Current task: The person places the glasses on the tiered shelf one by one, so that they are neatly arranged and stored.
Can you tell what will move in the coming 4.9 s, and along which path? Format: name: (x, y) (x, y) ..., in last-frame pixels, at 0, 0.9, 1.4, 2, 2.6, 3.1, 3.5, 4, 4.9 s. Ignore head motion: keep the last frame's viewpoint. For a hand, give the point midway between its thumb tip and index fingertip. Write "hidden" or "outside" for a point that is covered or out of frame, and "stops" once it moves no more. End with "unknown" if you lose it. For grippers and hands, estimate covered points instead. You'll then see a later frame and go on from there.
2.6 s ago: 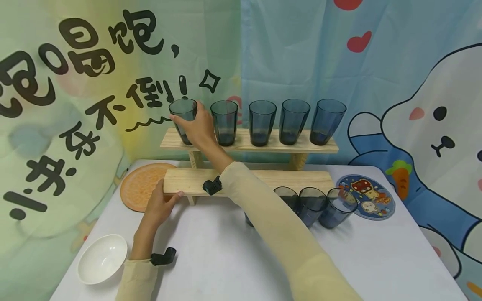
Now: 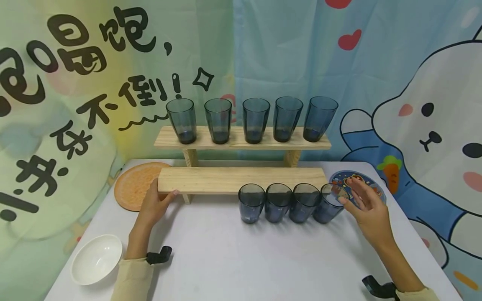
short blue glass: (330, 203) (331, 204) (348, 190) (338, 166) (324, 165) (322, 163) (323, 165) (329, 160) (329, 160)
right hand: (347, 186) (339, 195) (358, 182) (343, 158) (329, 155) (328, 154) (333, 153) (348, 160) (307, 194)

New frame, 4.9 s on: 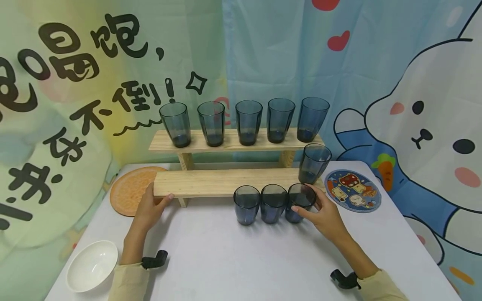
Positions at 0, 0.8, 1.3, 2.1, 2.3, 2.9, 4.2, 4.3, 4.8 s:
short blue glass: (300, 202) (300, 203) (310, 188) (282, 161) (277, 162) stops
right hand: (302, 194) (303, 194) (313, 178) (287, 149) (281, 151) (279, 153) (285, 188) (283, 191) (279, 195)

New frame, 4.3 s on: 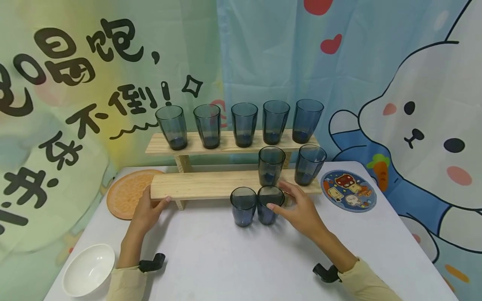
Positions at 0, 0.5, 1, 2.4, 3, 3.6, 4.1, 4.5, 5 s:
short blue glass: (270, 205) (269, 205) (269, 205) (253, 164) (232, 159) (228, 166) stops
right hand: (279, 192) (276, 196) (276, 196) (261, 154) (240, 148) (235, 155) stops

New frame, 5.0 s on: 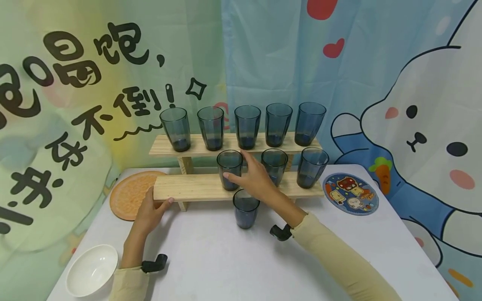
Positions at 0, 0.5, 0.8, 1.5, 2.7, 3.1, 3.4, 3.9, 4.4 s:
short blue glass: (246, 209) (246, 209) (246, 209) (246, 208) (227, 205) (207, 195) (192, 188) (185, 177) (183, 175)
right hand: (239, 160) (253, 176) (252, 193) (251, 199) (231, 196) (211, 187) (197, 177) (190, 168) (188, 165)

